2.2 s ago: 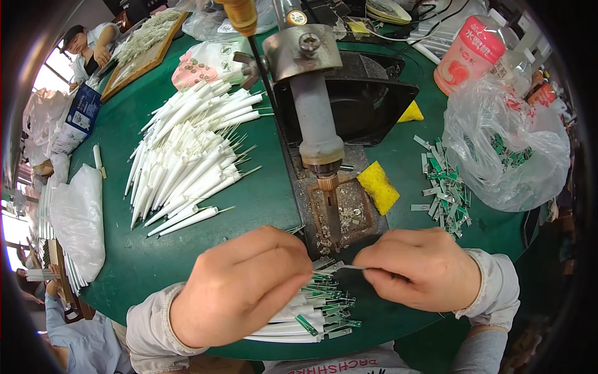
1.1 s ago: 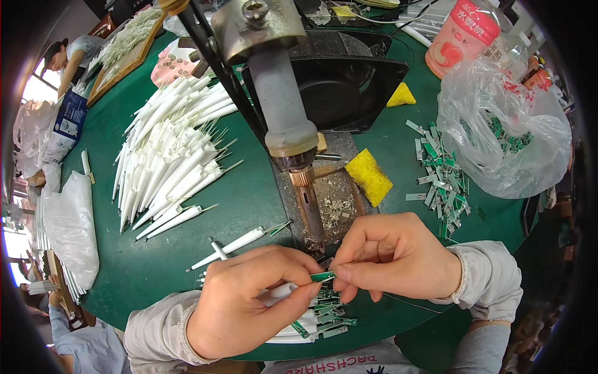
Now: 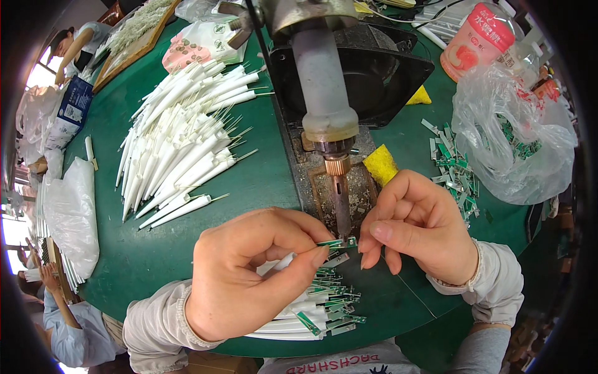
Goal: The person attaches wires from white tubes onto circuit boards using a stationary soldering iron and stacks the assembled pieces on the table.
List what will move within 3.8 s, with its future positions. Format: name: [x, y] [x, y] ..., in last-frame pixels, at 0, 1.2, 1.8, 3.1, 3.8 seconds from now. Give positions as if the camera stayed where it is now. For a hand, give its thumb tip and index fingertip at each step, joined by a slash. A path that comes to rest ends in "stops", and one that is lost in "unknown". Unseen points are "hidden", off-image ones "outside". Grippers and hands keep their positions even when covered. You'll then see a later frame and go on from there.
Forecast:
thin solder wire: [411, 291] [417, 287] [407, 295] [409, 292] [418, 304]
bunch of white tubes with circuit boards: [304, 313] [304, 313] [304, 313] [257, 351] hidden
small green circuit board: [336, 243] [335, 254] [327, 255] hidden hidden
left hand: [316, 258]/[310, 253] [311, 270]/[308, 263] [308, 274]/[305, 262] [251, 360]/[246, 340] [232, 365]/[216, 335]
right hand: [377, 229]/[376, 217] [384, 216]/[392, 220] [381, 243]/[385, 236] [377, 236]/[382, 230] [388, 235]/[392, 228]

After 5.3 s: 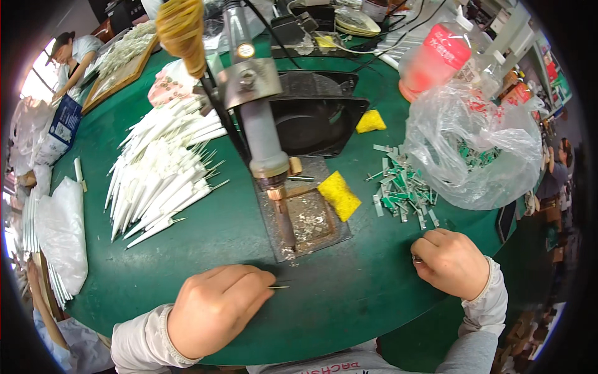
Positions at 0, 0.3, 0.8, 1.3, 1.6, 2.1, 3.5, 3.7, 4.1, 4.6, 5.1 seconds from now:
thin solder wire: hidden [364, 289] [342, 324] [361, 328] [339, 313] [339, 314] [344, 299] [345, 301] [338, 298] hidden hidden
white tube with wires: [262, 289] [269, 299] [214, 298] [261, 302] [258, 299] [259, 300] [246, 281] [245, 274] [246, 270] [257, 289] [287, 311]
small green circuit board: hidden [355, 285] [313, 318] [303, 297] [302, 285] [298, 284] [290, 260] [285, 255] [285, 253] [295, 278] [310, 316]
left hand: [267, 294]/[268, 282] [283, 305]/[281, 293] [278, 308]/[286, 301] [286, 306]/[289, 296] [284, 299]/[285, 293] [286, 300]/[286, 295] [278, 276]/[274, 274] [276, 271]/[269, 268] [276, 266]/[268, 263] [280, 292]/[279, 290] [249, 279]/[250, 274]
right hand: [420, 262]/[421, 254] [368, 288]/[368, 280] [319, 311]/[309, 309] [319, 298]/[315, 294] [321, 288]/[316, 278] [318, 288]/[318, 277] [317, 267]/[324, 257] [317, 269]/[323, 256] [315, 266]/[320, 254] [365, 242]/[380, 239] [393, 206]/[393, 203]

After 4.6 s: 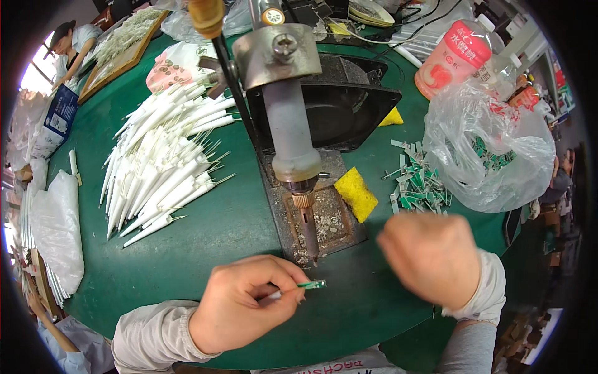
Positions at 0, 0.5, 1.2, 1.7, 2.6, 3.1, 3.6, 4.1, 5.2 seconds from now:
thin solder wire: hidden hidden hidden [343, 285] [381, 309] [403, 321] [404, 321] [406, 321] [393, 322]
white tube with wires: [271, 296] [303, 320] stops
small green circuit board: [313, 284] [326, 323] stops
white tube with wires: [149, 231] [149, 231] [180, 235] [275, 282] [278, 316] [276, 312] [277, 315] [276, 313] [272, 289]
small green circuit board: hidden hidden hidden hidden [323, 307] [322, 297] [317, 293] [316, 296] [319, 264]
left hand: [295, 297]/[294, 296] [261, 283]/[264, 279] [178, 245]/[176, 236] [273, 288]/[281, 280] [303, 313]/[307, 309] [300, 310]/[303, 304] [303, 311]/[301, 308] [301, 310]/[303, 306] [296, 280]/[296, 279]
right hand: [388, 246]/[405, 243] [415, 206]/[417, 203] [425, 210]/[424, 200] [351, 288]/[355, 275] [337, 309]/[336, 300] [339, 299]/[336, 287] [339, 295]/[327, 284] [335, 297]/[328, 287] [343, 279]/[356, 268]

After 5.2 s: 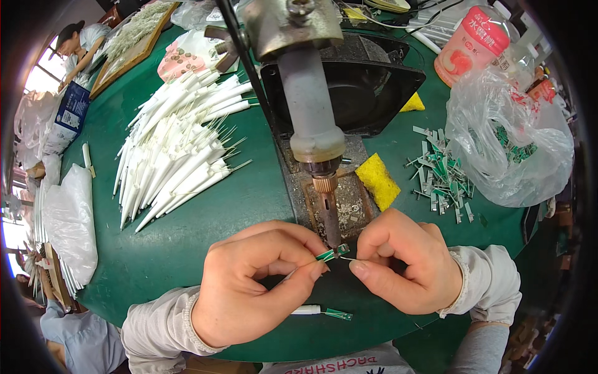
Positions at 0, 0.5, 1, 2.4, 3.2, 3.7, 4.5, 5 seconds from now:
thin solder wire: [406, 315] [404, 317] [403, 317] [442, 283] [389, 315] [389, 317] [387, 316] [386, 312]
white tube with wires: [285, 279] [285, 283] [281, 269] [273, 295] [273, 295] hidden hidden hidden
small green circuit board: [333, 253] [332, 256] [331, 252] [332, 286] stops
left hand: [310, 270]/[310, 268] [310, 275]/[308, 276] [312, 273]/[312, 270] [238, 180]/[236, 168] [309, 300]/[315, 292] [314, 293]/[318, 283] [316, 296]/[316, 290] [315, 288]/[318, 286]
right hand: [357, 269]/[370, 257] [353, 265]/[369, 257] [348, 262]/[363, 252] [420, 188]/[427, 182] [351, 290]/[347, 279] [351, 280]/[350, 272] [352, 286]/[351, 276] [351, 278]/[351, 266]

